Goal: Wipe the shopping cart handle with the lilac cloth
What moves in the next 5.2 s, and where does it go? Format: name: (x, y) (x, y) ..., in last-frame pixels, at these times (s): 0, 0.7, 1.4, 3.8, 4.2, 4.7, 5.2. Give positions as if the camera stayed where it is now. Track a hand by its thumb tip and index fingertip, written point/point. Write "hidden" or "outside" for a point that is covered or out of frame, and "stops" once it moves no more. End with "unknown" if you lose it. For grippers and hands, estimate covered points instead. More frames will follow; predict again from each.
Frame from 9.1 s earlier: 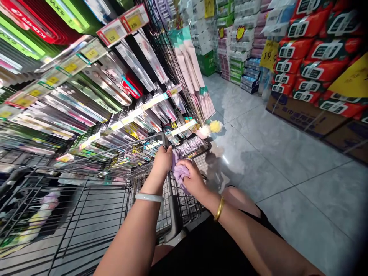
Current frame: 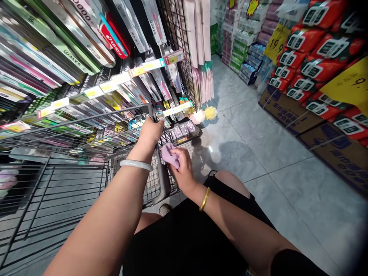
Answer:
lilac cloth: (170, 156) (177, 156) (176, 149) (179, 156) (178, 160) (175, 160) (177, 168)
gray wire shopping cart: (95, 178) (93, 183) (87, 197) (73, 203) (72, 201) (73, 195) (77, 188)
left hand: (164, 121)/(158, 120) (166, 126)/(162, 127) (167, 130)/(167, 137) (168, 132)/(166, 136) (169, 132)/(165, 135) (168, 128)/(163, 132) (165, 125)/(160, 127)
right hand: (172, 161)/(172, 152) (177, 153)/(178, 146) (176, 150)/(175, 141) (179, 154)/(176, 145) (179, 161)/(178, 149) (178, 170)/(175, 158) (179, 178)/(176, 166)

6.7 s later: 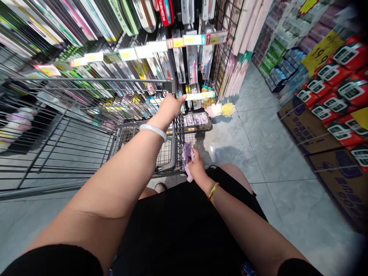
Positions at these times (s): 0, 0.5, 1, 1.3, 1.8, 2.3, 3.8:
lilac cloth: (188, 159) (158, 157) (152, 182) (159, 195) (165, 209) (115, 222) (158, 225)
gray wire shopping cart: (101, 134) (31, 154) outside outside outside (4, 216) (13, 195)
left hand: (185, 96)/(177, 100) (167, 110)/(162, 118) (123, 171)/(123, 180) (129, 177)/(130, 182) (129, 203)/(135, 192) (89, 231)/(106, 206) (127, 194)/(128, 191)
right hand: (188, 158)/(188, 149) (165, 171)/(151, 158) (152, 186)/(157, 179) (136, 224)/(126, 205) (173, 228)/(152, 216) (132, 238)/(122, 218) (159, 220)/(144, 211)

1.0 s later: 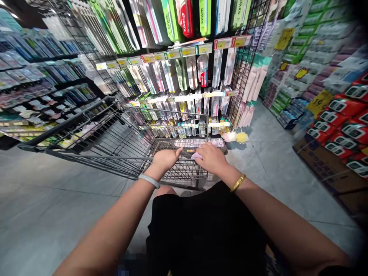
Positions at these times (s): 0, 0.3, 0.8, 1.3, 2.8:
lilac cloth: (197, 156) (204, 156) (205, 167) (180, 168) (202, 171)
gray wire shopping cart: (132, 146) (132, 150) (143, 151) (144, 152) (142, 148)
left hand: (184, 148)/(175, 159) (186, 151)/(179, 160) (190, 158)/(186, 162) (169, 170)/(172, 165) (184, 159)/(178, 165)
right hand: (198, 156)/(199, 155) (191, 169)/(187, 160) (207, 180)/(198, 169) (187, 178)/(183, 168) (203, 169)/(196, 164)

